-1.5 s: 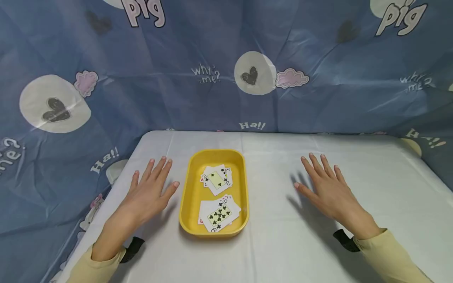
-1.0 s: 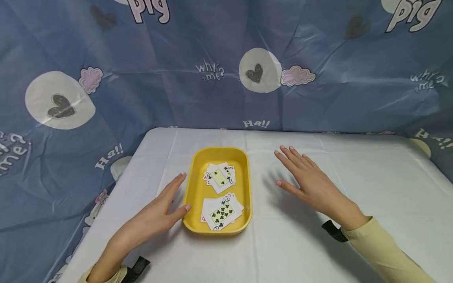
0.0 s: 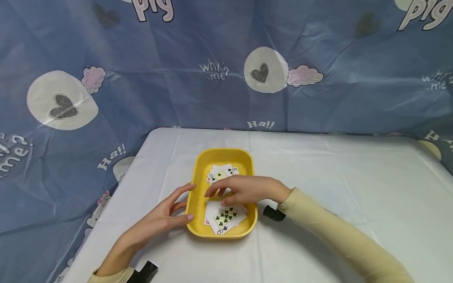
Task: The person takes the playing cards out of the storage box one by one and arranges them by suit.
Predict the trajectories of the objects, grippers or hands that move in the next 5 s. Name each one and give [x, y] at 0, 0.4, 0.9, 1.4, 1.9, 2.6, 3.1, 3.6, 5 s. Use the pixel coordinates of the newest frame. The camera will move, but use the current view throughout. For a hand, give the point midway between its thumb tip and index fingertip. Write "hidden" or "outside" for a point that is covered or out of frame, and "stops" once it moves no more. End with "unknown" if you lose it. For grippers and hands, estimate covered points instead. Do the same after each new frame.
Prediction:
nine of clubs card: [226, 216] [223, 222] [219, 223] [214, 210] [211, 184] [271, 159] [276, 176] stops
right hand: [210, 201] [211, 214] [209, 218] [205, 200] [209, 172] [271, 150] [275, 167] [271, 154] [206, 217]

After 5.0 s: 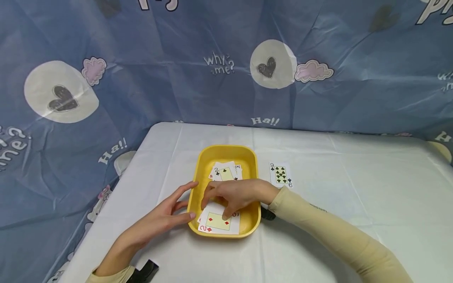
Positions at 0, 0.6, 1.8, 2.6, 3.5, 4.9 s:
two of diamonds card: [219, 222] [212, 204] [288, 159] [307, 177] stops
eight of spades card: hidden [222, 221] [222, 221] [222, 221] [222, 221] [213, 211]
right hand: [208, 215] [204, 192] [288, 150] [307, 168] [240, 183] [204, 202]

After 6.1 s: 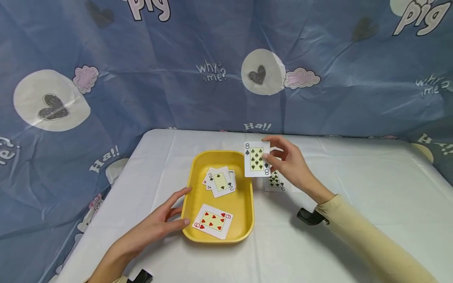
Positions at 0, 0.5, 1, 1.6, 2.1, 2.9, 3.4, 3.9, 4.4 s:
eight of spades card: [257, 159] [308, 168] [327, 178] stops
six of hearts card: [212, 221] [212, 221] [212, 221] [212, 221] [212, 221] [212, 221] [211, 223] [209, 216] [210, 181]
right hand: [257, 149] [305, 158] [323, 169] [320, 164] [268, 174] [204, 205] [202, 218] [202, 210] [204, 173]

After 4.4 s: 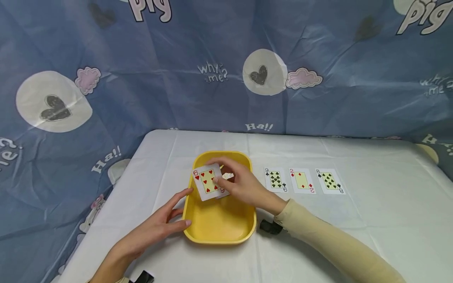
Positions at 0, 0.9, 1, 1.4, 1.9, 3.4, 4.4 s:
six of hearts card: [211, 182] [303, 160] [311, 162] [344, 166] [357, 178] stops
two of clubs card: [222, 182] [222, 182] [222, 182] [222, 182] [222, 182] [222, 182] [216, 190]
right hand: [205, 173] [300, 150] [309, 152] [341, 157] [354, 171] [224, 177] [208, 187]

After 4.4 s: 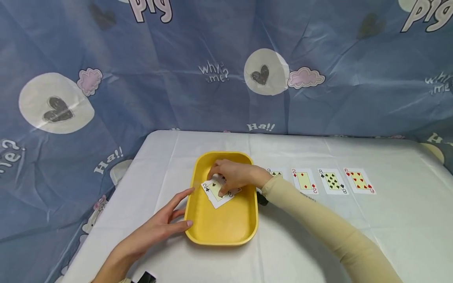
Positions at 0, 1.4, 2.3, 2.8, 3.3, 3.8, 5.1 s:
two of clubs card: [218, 191] [225, 152] [283, 203] [286, 216] stops
king of spades card: [235, 177] [235, 177] [235, 177] [235, 177] [235, 177] [235, 177] [221, 221]
three of diamonds card: hidden [227, 190] [227, 190] [227, 190] [227, 190] hidden [231, 223]
right hand: [210, 188] [222, 144] [276, 194] [278, 208] [257, 184] [215, 182] [206, 218]

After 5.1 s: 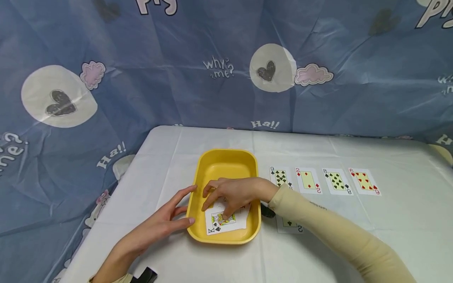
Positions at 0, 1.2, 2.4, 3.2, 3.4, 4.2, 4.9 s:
king of spades card: [224, 219] [222, 167] [328, 192] [353, 215] [354, 217] [353, 210] [353, 210]
right hand: [209, 216] [222, 156] [322, 180] [344, 205] [345, 202] [275, 185] [214, 194]

